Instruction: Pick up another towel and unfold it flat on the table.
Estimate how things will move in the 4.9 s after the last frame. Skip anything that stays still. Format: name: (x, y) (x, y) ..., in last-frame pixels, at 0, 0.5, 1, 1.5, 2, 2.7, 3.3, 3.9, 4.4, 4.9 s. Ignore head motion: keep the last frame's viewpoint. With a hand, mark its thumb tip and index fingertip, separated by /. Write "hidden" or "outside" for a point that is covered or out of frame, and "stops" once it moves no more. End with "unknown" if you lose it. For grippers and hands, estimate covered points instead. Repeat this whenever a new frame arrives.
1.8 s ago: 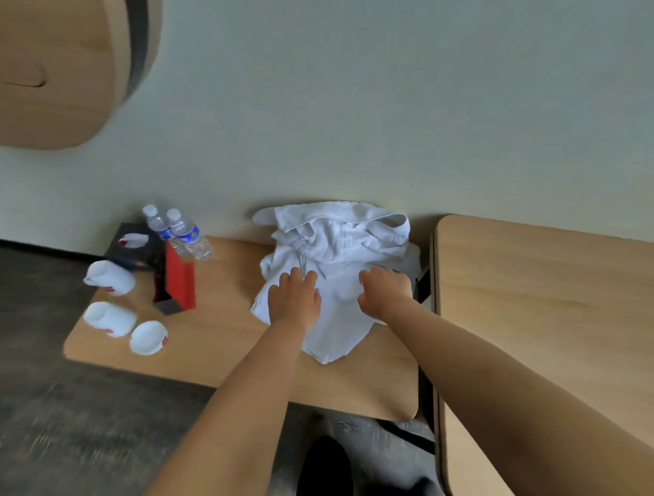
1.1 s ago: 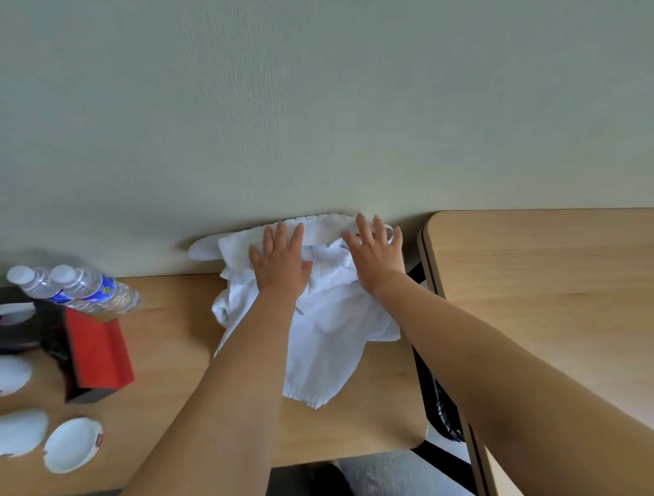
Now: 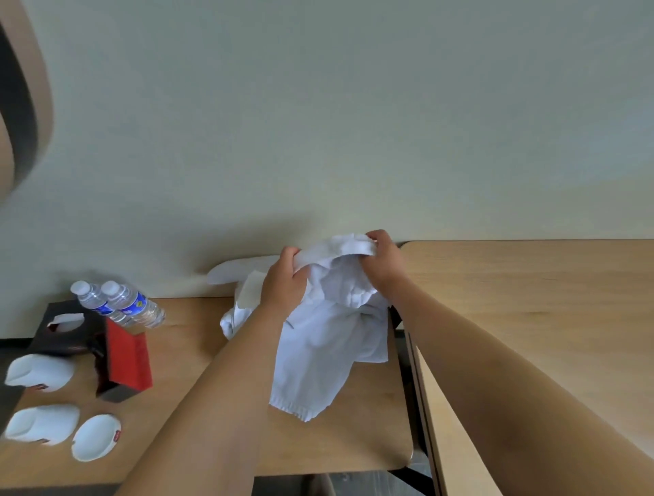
white towel with grid pattern: (325, 317) (410, 311) outside outside outside outside outside outside outside outside
left hand: (306, 264)/(304, 257) (428, 177)/(403, 221) outside outside outside outside outside outside outside outside
right hand: (363, 248)/(363, 238) (492, 190)/(468, 206) outside outside outside outside outside outside outside outside

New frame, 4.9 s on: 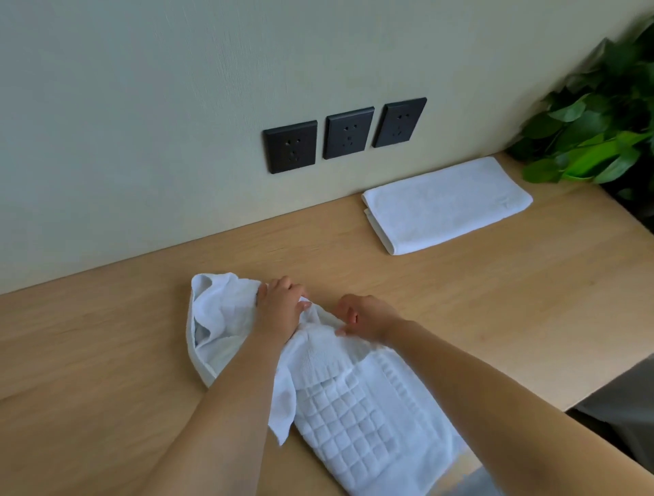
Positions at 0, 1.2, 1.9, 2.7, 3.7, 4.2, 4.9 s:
white towel with grid pattern: (322, 373) (305, 330) (291, 362) (286, 368) (291, 367) (288, 370) (287, 363)
left hand: (307, 297)/(304, 293) (315, 277)/(317, 275) (301, 366)/(295, 392) (312, 334)/(315, 317) (287, 341)/(285, 317) (191, 318)/(174, 309) (125, 306)/(136, 320)
right hand: (336, 330)/(337, 313) (355, 305)/(341, 292) (347, 415)/(337, 392) (368, 328)/(359, 309) (330, 277)/(333, 251) (228, 298)/(218, 277) (224, 301)/(225, 279)

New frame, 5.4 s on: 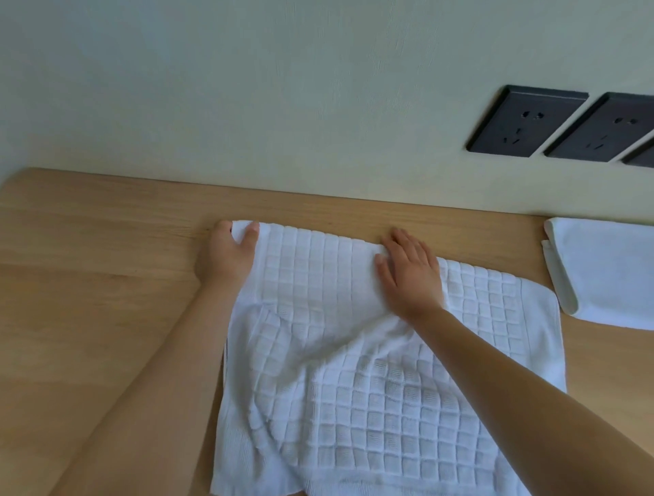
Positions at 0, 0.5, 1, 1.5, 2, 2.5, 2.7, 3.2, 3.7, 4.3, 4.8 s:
white towel with grid pattern: (380, 368) (384, 361) (382, 360) (384, 372) (379, 373) (370, 356) (370, 361) (375, 377) (376, 384) (375, 395) (371, 390)
left hand: (249, 222)/(235, 238) (237, 219)/(235, 234) (239, 218)/(229, 227) (364, 309)/(359, 284) (393, 290)/(401, 256) (427, 275)/(419, 247) (426, 276)/(416, 247) (385, 370)/(383, 330) (343, 408)/(356, 376) (241, 386)/(236, 359) (200, 376)/(189, 350)
right hand: (382, 255)/(384, 236) (388, 236)/(395, 242) (385, 234)/(397, 240) (376, 296)/(378, 265) (415, 288)/(415, 255) (443, 274)/(438, 246) (467, 268)/(482, 242) (400, 382)/(400, 342) (397, 385)/(405, 342) (298, 402)/(308, 354) (299, 401)/(306, 352)

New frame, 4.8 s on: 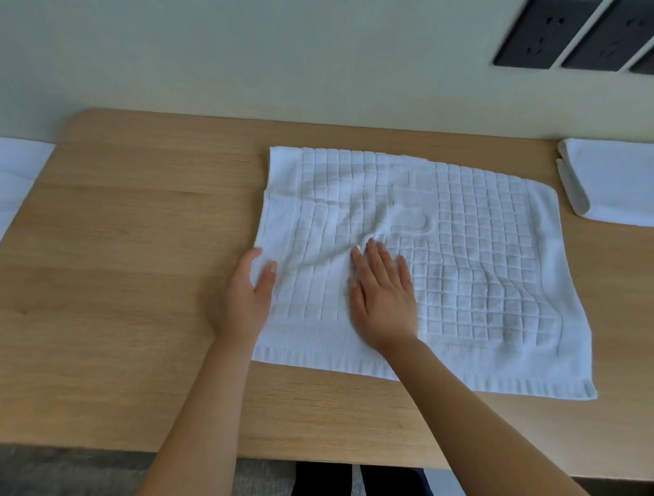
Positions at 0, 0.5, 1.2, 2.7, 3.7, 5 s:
white towel with grid pattern: (417, 266) (415, 265) (397, 256) (401, 245) (399, 251) (379, 267)
left hand: (272, 260)/(258, 246) (277, 243)/(250, 226) (271, 179)/(267, 210) (300, 168)/(297, 152) (383, 192)/(369, 166) (406, 279)/(403, 268)
right hand: (357, 277)/(358, 245) (372, 245)/(369, 227) (287, 166)/(284, 150) (371, 146)/(364, 129) (410, 186)/(413, 165) (440, 250)/(449, 226)

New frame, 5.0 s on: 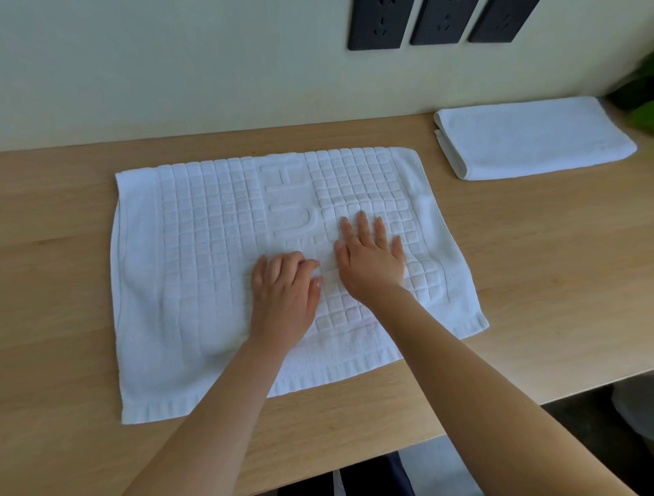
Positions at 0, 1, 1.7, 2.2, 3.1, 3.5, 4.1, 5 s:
white towel with grid pattern: (286, 271) (286, 274) (267, 274) (313, 276) (317, 255) (312, 252) (305, 251) (303, 244)
left hand: (313, 278)/(311, 267) (315, 271)/(309, 237) (316, 272)/(298, 251) (326, 214)/(317, 188) (337, 199)/(333, 179) (323, 195)/(319, 175) (323, 194)/(319, 174) (360, 190)/(364, 178)
right hand: (341, 240)/(347, 214) (398, 256)/(407, 231) (338, 253)/(344, 218) (354, 214)/(342, 188) (371, 183)/(408, 174) (381, 185)/(402, 179) (382, 194)/(411, 178) (391, 193)/(405, 193)

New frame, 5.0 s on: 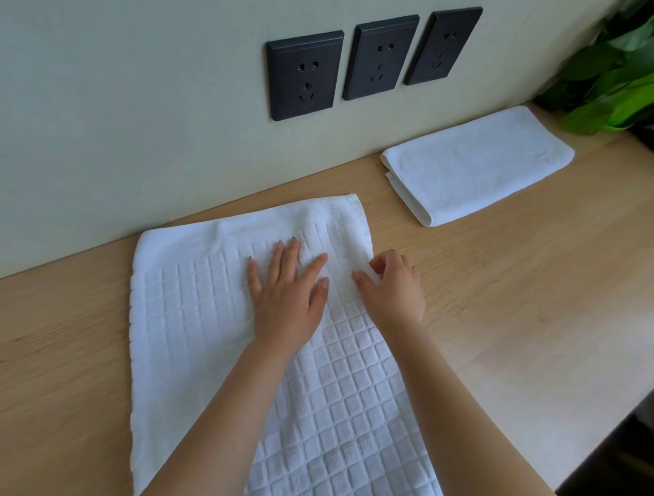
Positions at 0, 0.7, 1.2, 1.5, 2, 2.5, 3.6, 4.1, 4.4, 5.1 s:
white towel with grid pattern: (271, 358) (276, 321) (276, 315) (278, 334) (281, 372) (286, 359) (286, 350) (293, 345) (287, 344) (288, 354)
left hand: (324, 278)/(323, 253) (338, 201)/(343, 187) (335, 202)/(354, 178) (302, 263)/(307, 270) (246, 401)/(267, 416) (295, 228)/(283, 226) (268, 209)/(255, 219) (252, 217)/(251, 213) (271, 269)/(269, 252) (272, 274)/(262, 243)
right hand: (358, 268)/(373, 263) (368, 231)/(362, 217) (364, 208)/(369, 215) (345, 268)/(336, 271) (347, 274)/(356, 248) (341, 259)/(365, 258) (342, 213)/(348, 192) (361, 197)/(357, 189) (295, 254)/(294, 226) (339, 249)/(350, 216)

